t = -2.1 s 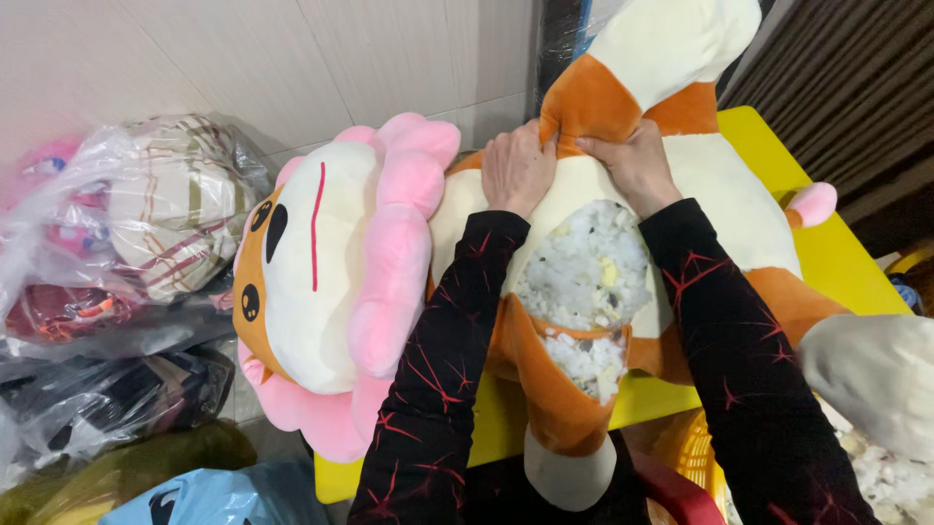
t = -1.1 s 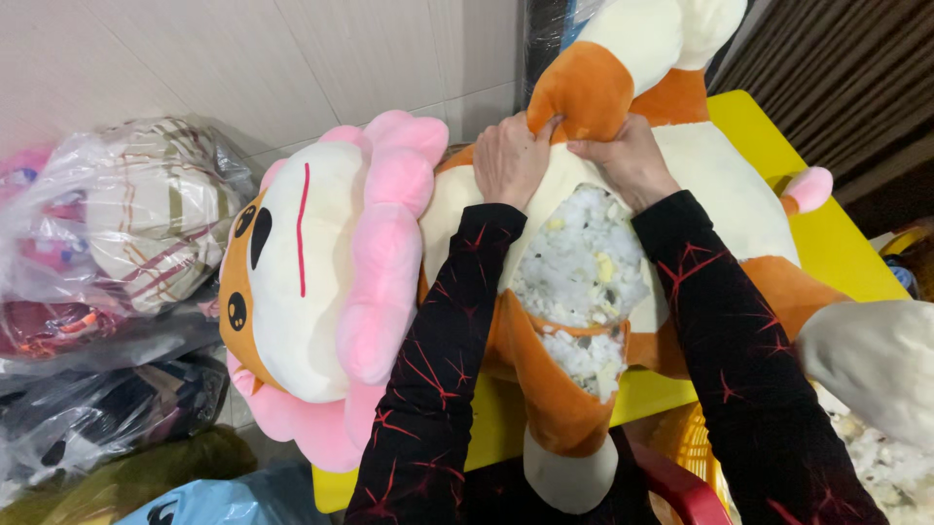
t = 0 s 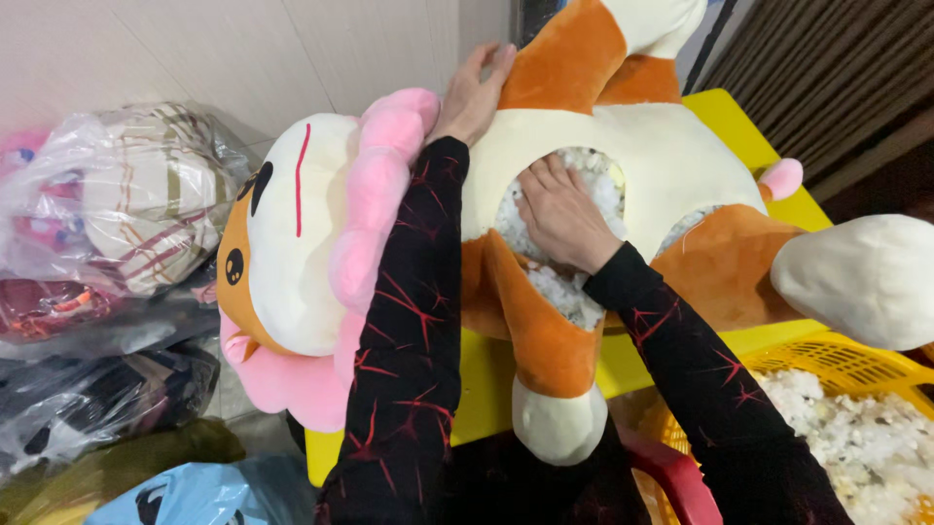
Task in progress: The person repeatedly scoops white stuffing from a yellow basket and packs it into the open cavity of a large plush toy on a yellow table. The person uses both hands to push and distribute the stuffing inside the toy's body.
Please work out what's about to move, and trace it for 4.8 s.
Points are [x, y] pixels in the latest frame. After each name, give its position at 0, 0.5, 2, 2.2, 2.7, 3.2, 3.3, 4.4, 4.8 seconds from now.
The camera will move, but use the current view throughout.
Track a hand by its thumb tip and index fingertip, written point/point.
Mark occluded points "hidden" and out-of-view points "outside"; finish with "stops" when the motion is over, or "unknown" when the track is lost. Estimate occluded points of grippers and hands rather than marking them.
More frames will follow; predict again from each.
large plush lion with pink mane: [511, 219] [513, 217] [529, 210] [537, 232] stops
clump of white stuffing: hidden hidden hidden hidden hidden hidden hidden [898, 483] [863, 468]
left hand: [513, 61]/[499, 50] [518, 84]/[504, 73] [561, 152]/[557, 99] [620, 352]/[648, 315] [801, 492]/[813, 484] [776, 487]/[798, 458] [776, 490]/[797, 460] [893, 499]/[867, 403] [879, 494]/[867, 458]
right hand: [522, 201]/[521, 169] [524, 141]/[526, 123] [584, 240]/[578, 203] [655, 353]/[643, 326] [879, 488]/outside [764, 422]/[803, 388] [765, 408]/[811, 381] [917, 508]/[898, 488] outside

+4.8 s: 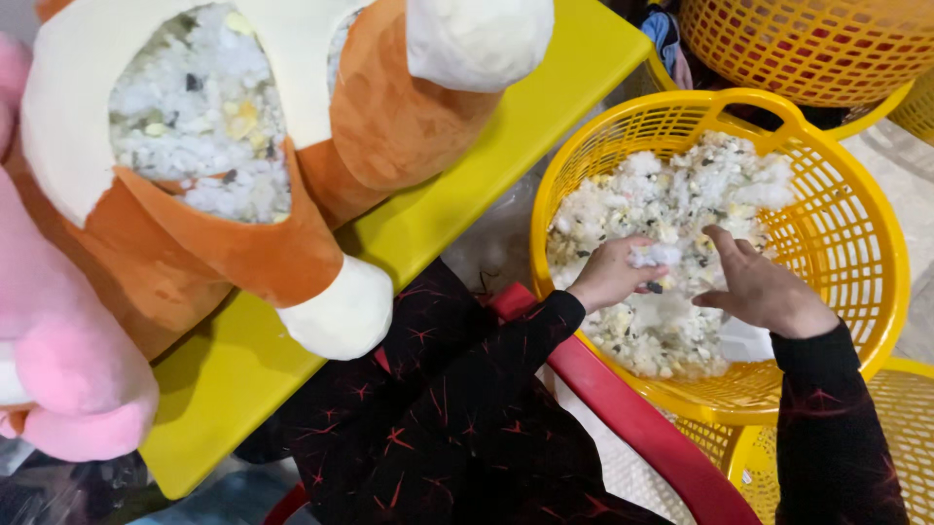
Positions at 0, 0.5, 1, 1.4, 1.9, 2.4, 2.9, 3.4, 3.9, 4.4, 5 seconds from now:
large plush lion with pink mane: [175, 168] [175, 168] [187, 151] [247, 140] [246, 133] [211, 146] [219, 148] [271, 156] [241, 159] [264, 164] [257, 161]
clump of white stuffing: [655, 255] [611, 217] [145, 58] hidden hidden hidden hidden hidden hidden hidden hidden
left hand: [668, 271]/[661, 244] [625, 238]/[624, 194] [166, 105]/[128, 39] [247, 120]/[254, 117] [230, 120]/[227, 96] [267, 211]/[242, 178] [251, 212]/[235, 183] [260, 160]/[235, 134] [232, 158]/[224, 122] [245, 150]/[243, 133] [264, 124]/[267, 117]
right hand: [692, 293]/[710, 231] [623, 229]/[625, 179] [204, 71]/[136, 7] [264, 111]/[242, 88] [281, 76]/[273, 66] [282, 192]/[277, 171] [274, 140]/[276, 125] [279, 130]/[277, 94] [277, 125]/[248, 84] [291, 140]/[295, 122] [305, 124]/[306, 119]

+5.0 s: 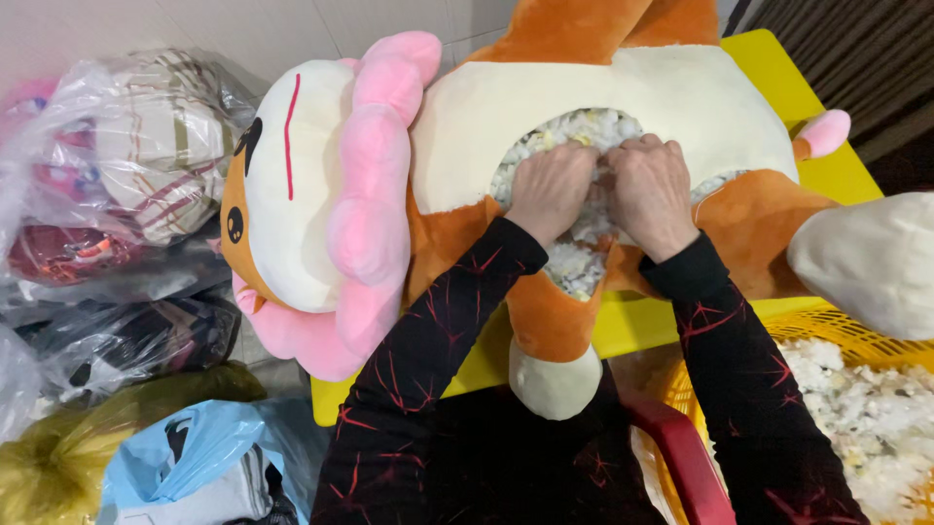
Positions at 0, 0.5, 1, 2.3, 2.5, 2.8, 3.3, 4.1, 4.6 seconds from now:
left hand: [582, 168]/[585, 163] [546, 203]/[560, 169] [527, 187]/[525, 192] [565, 207]/[572, 169] [549, 195]/[546, 169] [537, 194]/[539, 175] [558, 200]/[566, 190] [562, 181]/[561, 156] [528, 174]/[544, 153]
right hand: [608, 181]/[613, 178] [611, 191]/[614, 141] [604, 180]/[600, 178] [601, 197]/[607, 155] [606, 195]/[601, 186] [607, 180]/[609, 169] [584, 205]/[587, 181] [590, 187]/[585, 147] [595, 179]/[584, 147]

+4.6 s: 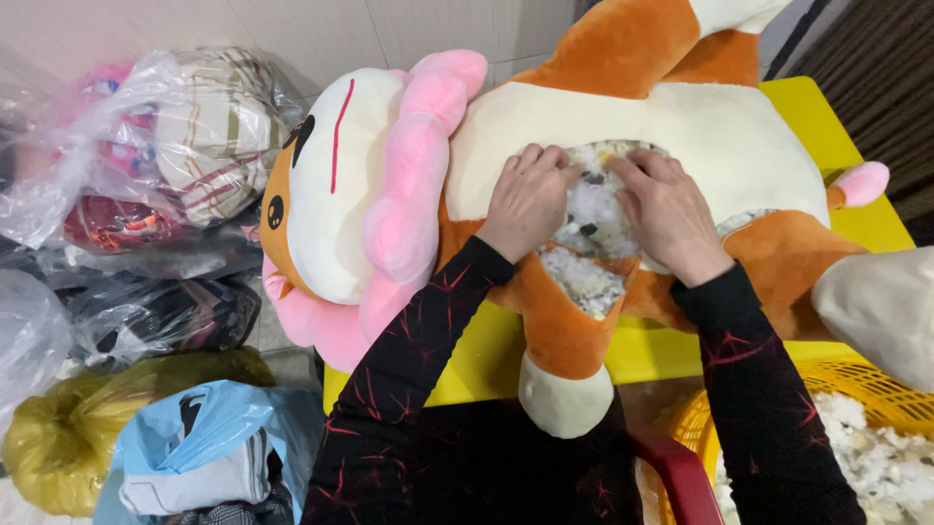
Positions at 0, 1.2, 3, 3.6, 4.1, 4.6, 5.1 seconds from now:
large plush lion with pink mane: [558, 204] [561, 200] [490, 202] [569, 209] [579, 201] [566, 208] [541, 211]
left hand: [561, 188]/[579, 169] [585, 217]/[596, 203] [589, 208]/[590, 186] [581, 221]/[584, 205] [559, 203]/[559, 206] [565, 228]/[564, 188] [557, 213]/[559, 204]
right hand: [627, 199]/[618, 167] [637, 232]/[642, 213] [495, 247]/[492, 245] [646, 215]/[642, 185] [638, 205]/[634, 200] [608, 226]/[605, 198] [628, 210]/[618, 194]

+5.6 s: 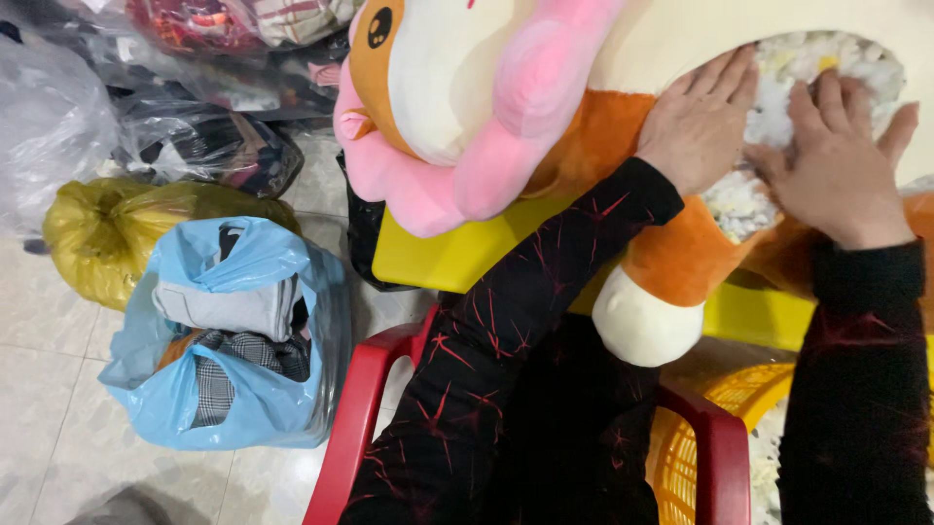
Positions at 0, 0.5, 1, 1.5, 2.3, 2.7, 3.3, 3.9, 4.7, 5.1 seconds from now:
large plush lion with pink mane: [686, 109] [675, 125] [675, 111] [676, 81] [694, 132] [696, 136] [687, 137] [665, 110] [719, 122] [688, 114]
left hand: [732, 119]/[744, 64] [814, 145]/[830, 116] [703, 188]/[743, 150] [452, 110]/[451, 44] [389, 185]/[378, 106] [741, 154]/[772, 132] [699, 145]/[732, 118] [655, 101]/[647, 95] [711, 180]/[762, 152] [715, 179]/[690, 147]
right hand: [760, 150]/[812, 85] [755, 143]/[800, 81] [799, 120]/[871, 57] [536, 88]/outside [589, 290]/[610, 199] [745, 167]/[753, 147] [796, 162]/[791, 127] [784, 118]/[797, 148] [847, 192]/[846, 170] [758, 171]/[760, 171]

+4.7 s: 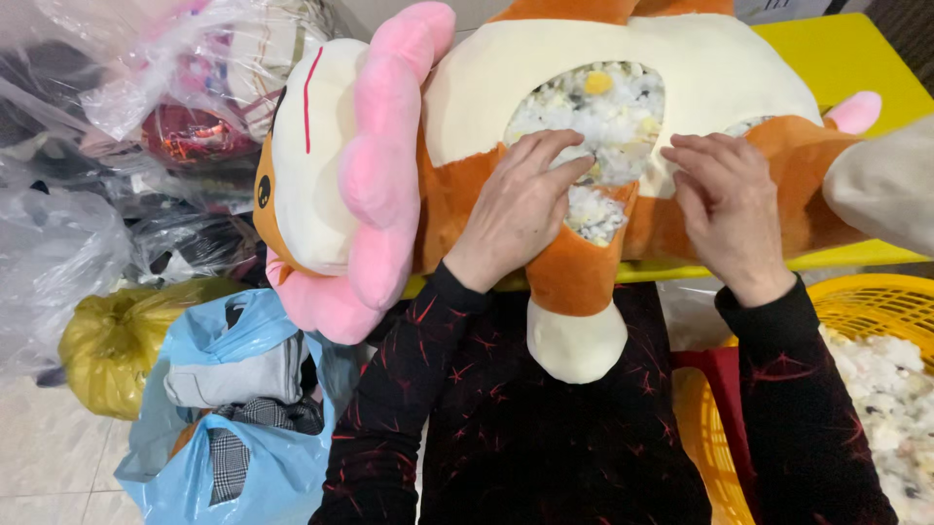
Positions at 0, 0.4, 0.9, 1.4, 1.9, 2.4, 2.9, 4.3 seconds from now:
large plush lion with pink mane: [552, 146] [554, 141] [539, 172] [558, 135] [548, 144] [549, 151] [553, 153] [552, 133]
left hand: [555, 194]/[585, 163] [591, 189]/[572, 166] [558, 186]/[568, 158] [537, 123]/[536, 128] [571, 122]/[588, 93] [600, 165]/[597, 123] [571, 147]/[544, 128] [563, 109]/[552, 89]
right hand: [678, 179]/[670, 160] [617, 175]/[630, 174] [612, 184]/[622, 178] [660, 109]/[662, 116] [638, 100]/[635, 89] [631, 133]/[685, 21] [678, 97]/[705, 10] [623, 101]/[638, 79]

